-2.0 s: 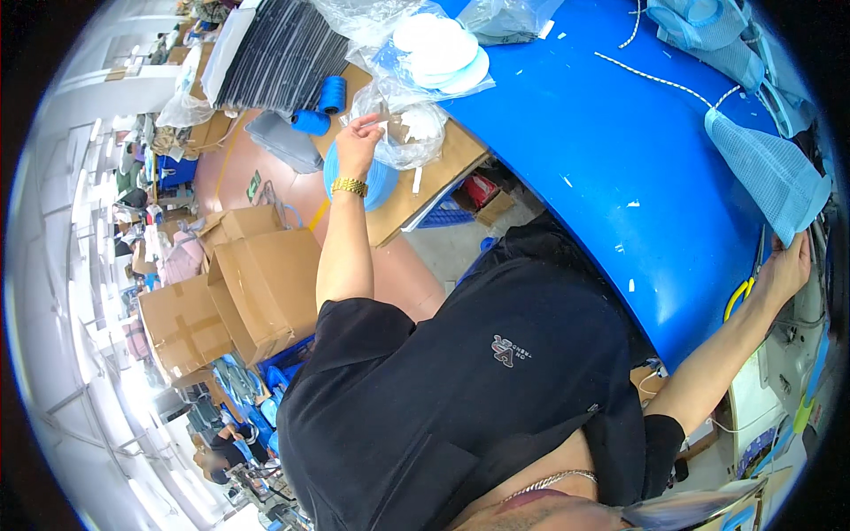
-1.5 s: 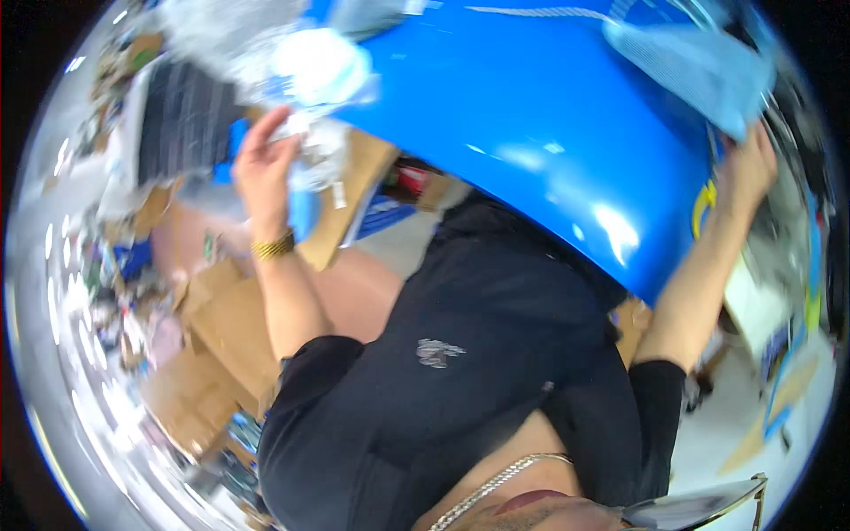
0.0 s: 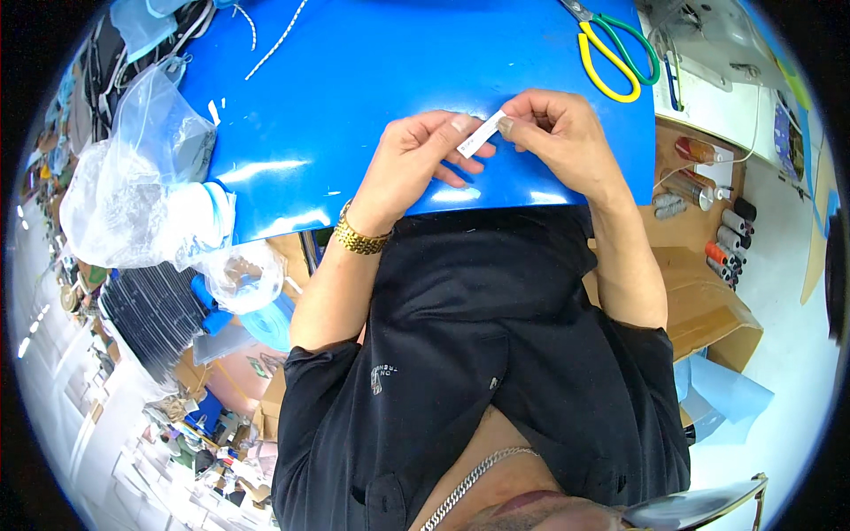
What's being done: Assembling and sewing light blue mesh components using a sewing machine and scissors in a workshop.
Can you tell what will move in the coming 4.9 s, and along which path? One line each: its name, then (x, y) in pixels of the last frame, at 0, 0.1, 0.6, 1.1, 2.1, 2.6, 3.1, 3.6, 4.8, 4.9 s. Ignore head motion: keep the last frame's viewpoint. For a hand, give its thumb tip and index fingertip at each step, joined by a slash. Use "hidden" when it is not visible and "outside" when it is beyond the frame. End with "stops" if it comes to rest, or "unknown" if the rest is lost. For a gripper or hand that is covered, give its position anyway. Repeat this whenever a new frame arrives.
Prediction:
small white label: (481, 134) (486, 125) (486, 113) (486, 97) outside outside outside outside outside outside
left hand: (465, 118)/(483, 129) (475, 129)/(486, 129) (473, 121)/(475, 121) (470, 105)/(461, 102) outside outside outside outside outside outside
right hand: (500, 124)/(499, 123) (499, 123)/(497, 121) (499, 112)/(492, 111) (502, 99)/(496, 96) outside outside outside outside outside outside

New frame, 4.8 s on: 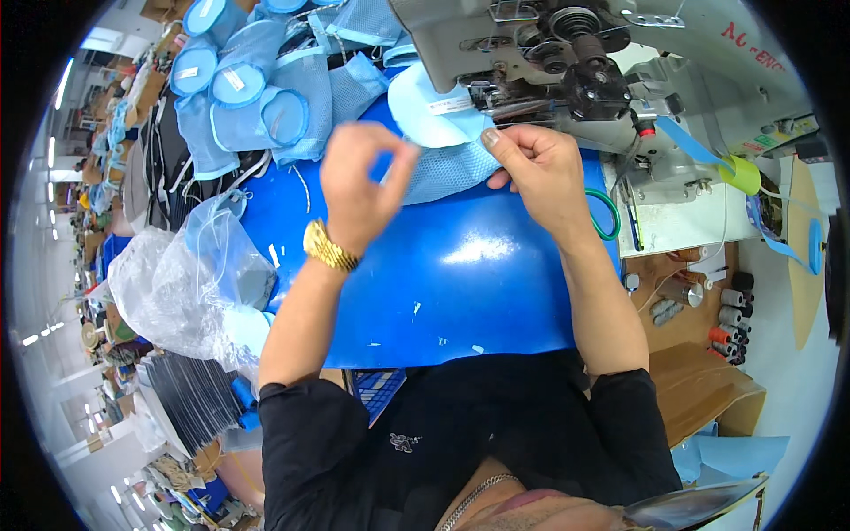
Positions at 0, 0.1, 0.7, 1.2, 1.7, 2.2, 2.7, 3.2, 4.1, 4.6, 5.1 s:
light blue mesh drawstring pouch: (445, 146) (438, 139) (443, 140) (476, 156) (461, 170) (460, 170) (467, 172) (478, 175) (472, 165) (477, 160) (476, 154)
small white label: (450, 105) (450, 104) hidden hidden (451, 99) (455, 100) (454, 98) (456, 100) (459, 99) (471, 98) (467, 97)
left hand: (418, 152)/(406, 149) (457, 203)/(455, 197) (465, 223)/(475, 211) (477, 167)/(489, 128) (432, 157)/(456, 133) (449, 149)/(471, 126) (459, 147)/(478, 130) (467, 145)/(486, 127) (453, 148)/(471, 123) (461, 150)/(483, 128) (470, 140)/(482, 123)
right hand: (487, 134)/(485, 150) (488, 140)/(487, 153) (479, 181)/(491, 179) (478, 190)/(475, 174) (476, 194)/(472, 158) (474, 178)/(471, 166) (480, 173)/(472, 159) (488, 163)/(486, 161) (495, 166)/(511, 169) (493, 171)/(503, 176) (490, 151)/(504, 162)

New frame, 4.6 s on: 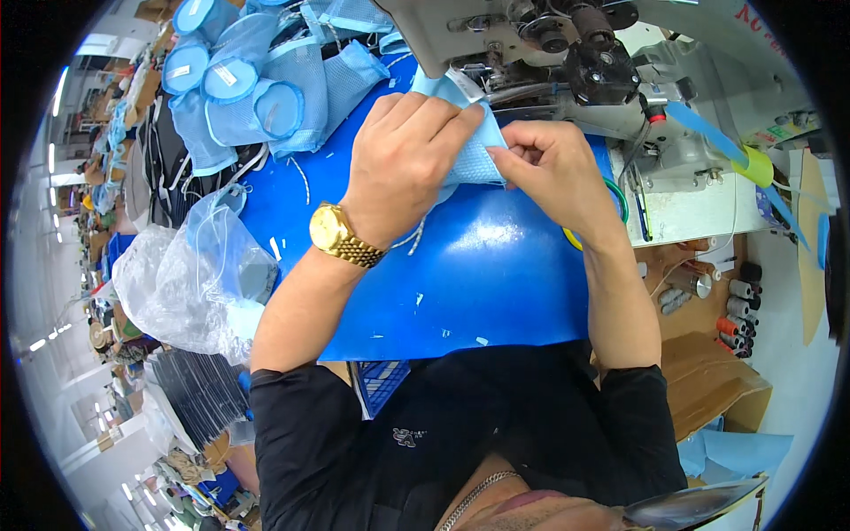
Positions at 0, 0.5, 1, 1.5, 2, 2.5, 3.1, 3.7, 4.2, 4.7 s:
light blue mesh drawstring pouch: (473, 149) (472, 143) (473, 133) (468, 135) (448, 131) (473, 137) (457, 148) (464, 138) (461, 130) (467, 122)
small white label: (465, 85) (461, 83) (454, 87) (447, 91) (439, 95) (445, 97) (437, 91) (434, 87) hidden hidden
left hand: (456, 139)/(478, 116) (466, 128)/(478, 111) (461, 132)/(475, 107) (447, 125)/(459, 102) (433, 152)/(459, 130) (461, 133)/(466, 117) (438, 148)/(460, 131) (452, 138)/(474, 118) (441, 129)/(460, 111) (441, 133)/(473, 115)
right hand: (491, 160)/(502, 164) (487, 139)/(502, 150) (487, 143)/(505, 149) (486, 131)/(500, 139) (468, 214)/(471, 188) (485, 145)/(494, 147) (481, 156)/(483, 162) (482, 135)/(478, 138) (482, 133)/(494, 142) (487, 135)/(491, 134)

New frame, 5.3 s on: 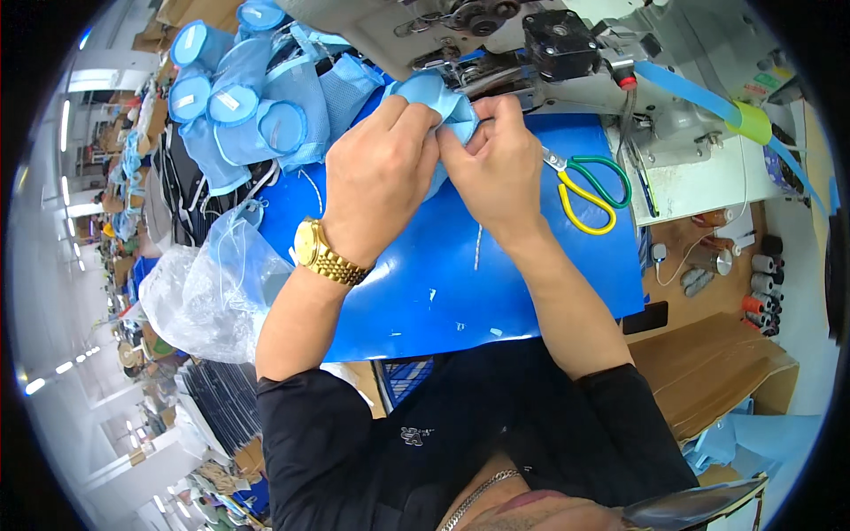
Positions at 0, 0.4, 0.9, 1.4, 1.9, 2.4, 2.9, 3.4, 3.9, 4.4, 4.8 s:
light blue mesh drawstring pouch: (445, 113) (445, 119) (443, 116) (433, 96) (437, 109) (429, 104) (425, 95) (419, 93) (414, 90) (424, 103) (422, 105)
left hand: (430, 139)/(438, 126) (437, 148)/(449, 132) (443, 145)/(459, 126) (455, 133)/(464, 116) (460, 130)/(432, 114) (442, 138)/(449, 122) (453, 131)/(457, 118) (455, 124)/(458, 110) (449, 119)/(454, 108) (448, 141)/(447, 113) (447, 151)/(457, 130)
right hand: (443, 132)/(474, 115) (470, 154)/(478, 153) (472, 146)/(470, 153) (472, 133)/(471, 134) (466, 134)/(466, 146) (468, 139)/(472, 148) (474, 128)/(473, 134) (477, 125)/(474, 128) (472, 119)/(475, 125) (470, 120)/(482, 130) (471, 115)/(475, 124)

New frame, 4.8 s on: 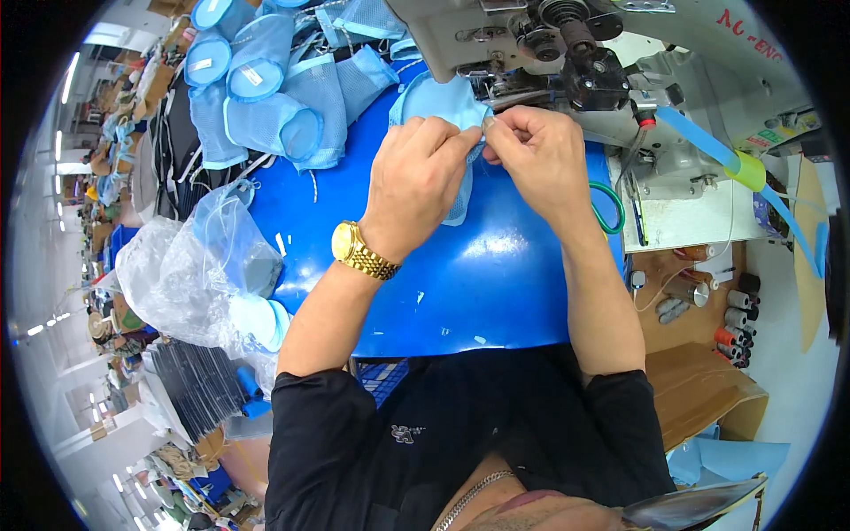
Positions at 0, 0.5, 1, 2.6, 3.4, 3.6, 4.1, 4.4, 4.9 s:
left hand: (462, 155)/(476, 135) (472, 153)/(482, 138) (470, 144)/(484, 126) (453, 141)/(467, 122) (465, 149)/(480, 129) (463, 144)/(480, 123) (463, 145)/(473, 127) (475, 144)/(483, 128) (471, 141)/(487, 119)
right hand: (491, 124)/(491, 133) (493, 118)/(482, 132) (498, 123)/(481, 126) (455, 189)/(470, 134) (473, 173)/(457, 135) (474, 167)/(459, 132) (483, 167)/(474, 126) (480, 163)/(466, 128) (484, 160)/(467, 124)

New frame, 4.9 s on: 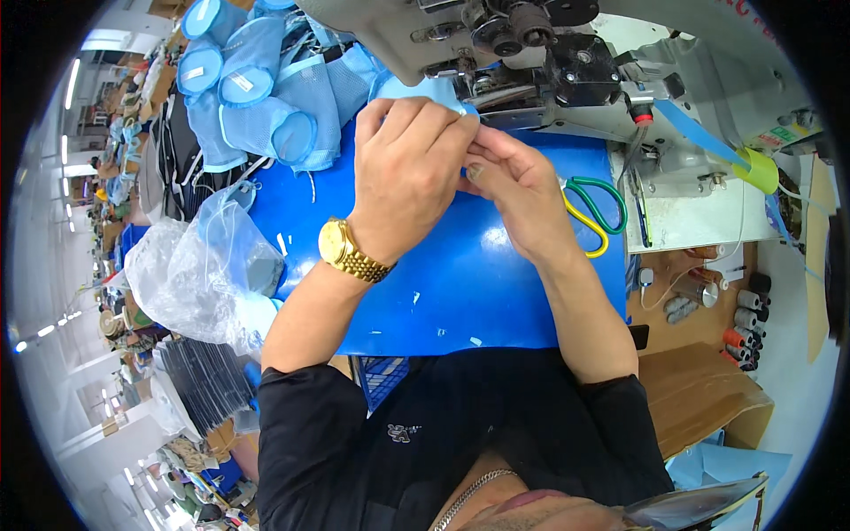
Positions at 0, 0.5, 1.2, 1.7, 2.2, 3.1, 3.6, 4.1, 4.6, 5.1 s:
light blue mesh drawstring pouch: (428, 93) (423, 91) (428, 94) (431, 95) (434, 96) (469, 192) (455, 305) (435, 347) (445, 369) (446, 368)
small white label: hidden hidden hidden hidden hidden hidden hidden (446, 311) (455, 354) (455, 349)
left hand: (459, 143)/(473, 120) (454, 140)/(468, 122) (472, 127)/(469, 118) (474, 139)/(464, 112) (485, 132)/(467, 93) (457, 126)/(467, 112) (451, 254)/(460, 238) (426, 305)/(411, 282) (455, 336)/(446, 313) (457, 345)/(456, 329)
right hand: (473, 162)/(458, 124) (472, 169)/(452, 123) (577, 205)/(557, 171) unknown

